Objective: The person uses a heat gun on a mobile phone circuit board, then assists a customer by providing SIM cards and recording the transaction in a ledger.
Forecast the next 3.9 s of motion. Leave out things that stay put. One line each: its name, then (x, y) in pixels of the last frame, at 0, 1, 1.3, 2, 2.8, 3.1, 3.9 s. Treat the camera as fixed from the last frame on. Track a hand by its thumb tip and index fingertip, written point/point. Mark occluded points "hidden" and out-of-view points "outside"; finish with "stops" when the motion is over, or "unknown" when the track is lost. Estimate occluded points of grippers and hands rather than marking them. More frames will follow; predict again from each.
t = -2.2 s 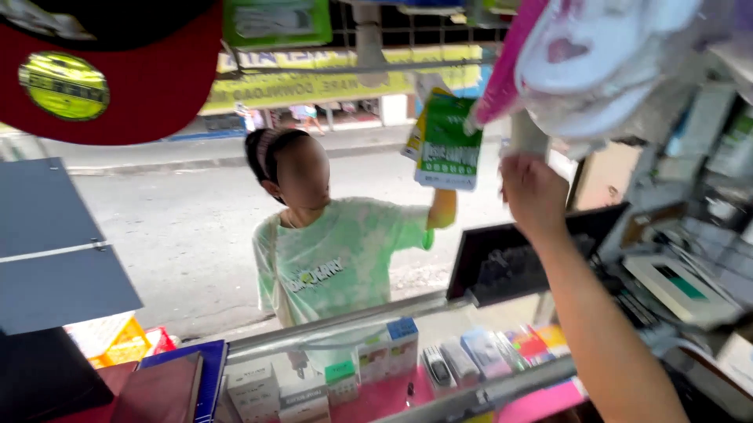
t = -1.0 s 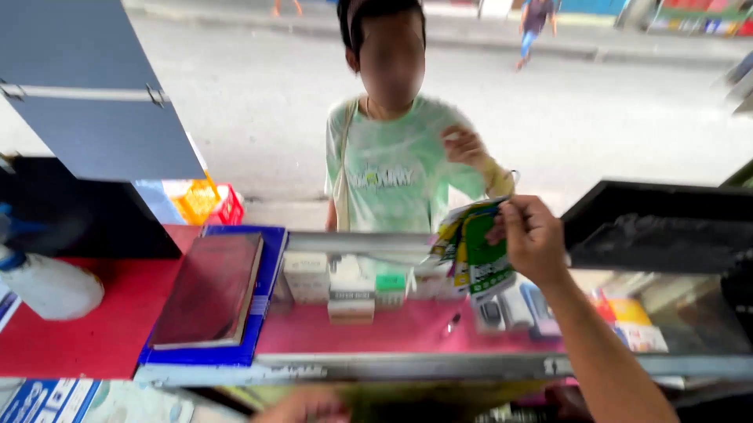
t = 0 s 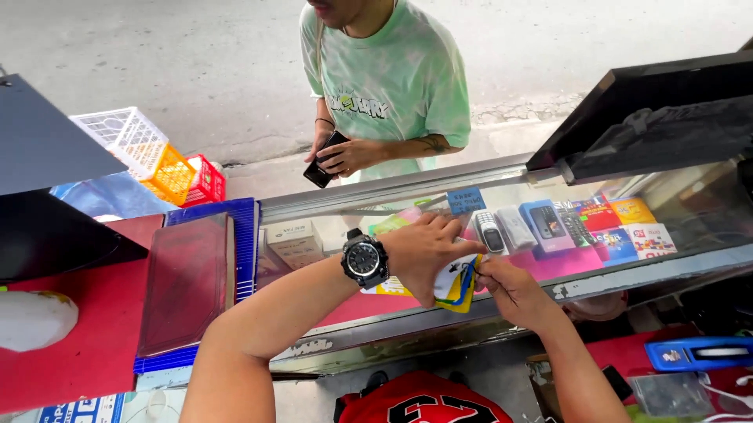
bunch of earphone packets on a hook: (456, 280) (476, 245) stops
pastel multicoloured earphone packet: (394, 223) (326, 262) (337, 251) (320, 259) stops
pastel multicoloured earphone packet: hidden hidden hidden (388, 322) (393, 353) stops
left hand: (427, 309)/(485, 249) (407, 244)/(365, 221) (395, 240)/(355, 213) (373, 312)/(327, 263) (348, 298)/(318, 266) (362, 297)/(322, 265) (342, 289)/(298, 268)
right hand: (485, 275)/(472, 278) (539, 248)/(531, 248) (537, 240)/(529, 242) (531, 242)/(529, 246) (532, 252)/(531, 250) stops

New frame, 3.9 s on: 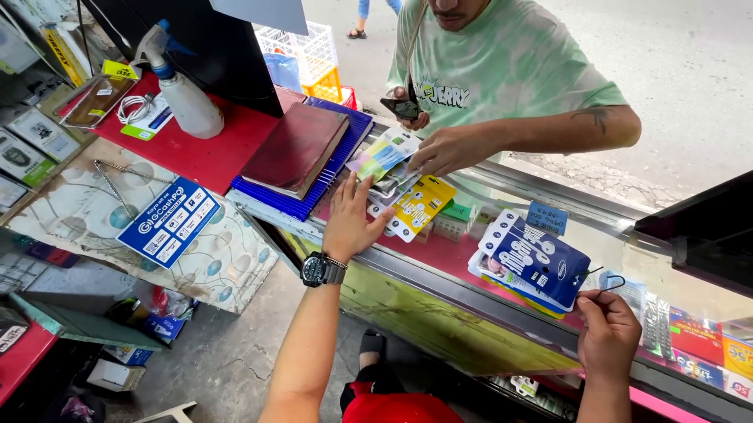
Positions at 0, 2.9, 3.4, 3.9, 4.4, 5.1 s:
left hand: (393, 209)/(371, 176) (388, 214)/(379, 201) stops

